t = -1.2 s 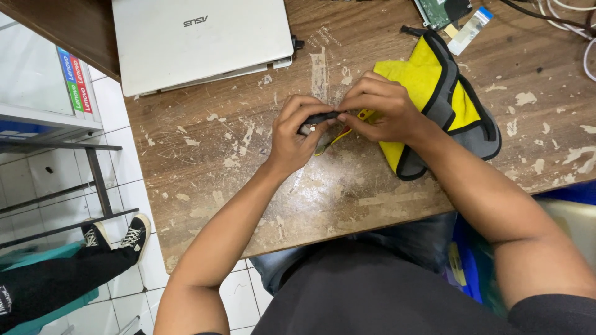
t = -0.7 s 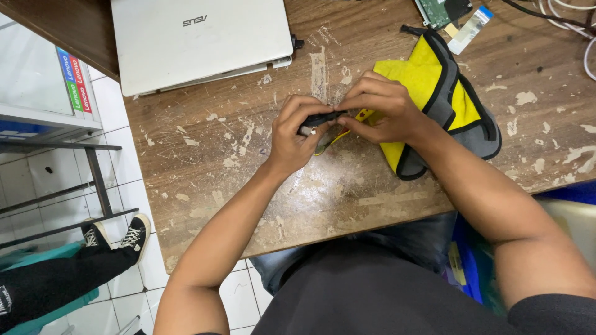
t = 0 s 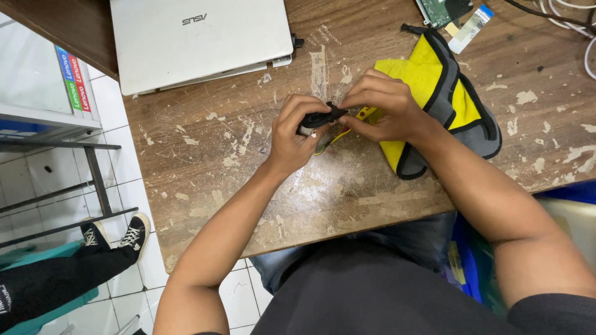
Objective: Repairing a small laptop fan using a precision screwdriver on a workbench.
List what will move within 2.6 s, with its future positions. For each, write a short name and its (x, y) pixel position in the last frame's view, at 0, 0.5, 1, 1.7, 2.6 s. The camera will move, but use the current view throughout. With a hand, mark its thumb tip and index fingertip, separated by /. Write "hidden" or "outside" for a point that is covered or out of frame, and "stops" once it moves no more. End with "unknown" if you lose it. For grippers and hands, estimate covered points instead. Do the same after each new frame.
small black and silver laptop fan with wires: (318, 120) (318, 120) (315, 105) (310, 92) (316, 93)
left hand: (332, 117)/(331, 109) (334, 117)/(329, 110) (314, 107)/(293, 94) (304, 101)/(283, 74) (317, 112)/(296, 84)
right hand: (337, 116)/(339, 110) (338, 116)/(340, 110) (331, 143)/(338, 133) (341, 99)/(341, 101) (342, 97)/(346, 96)

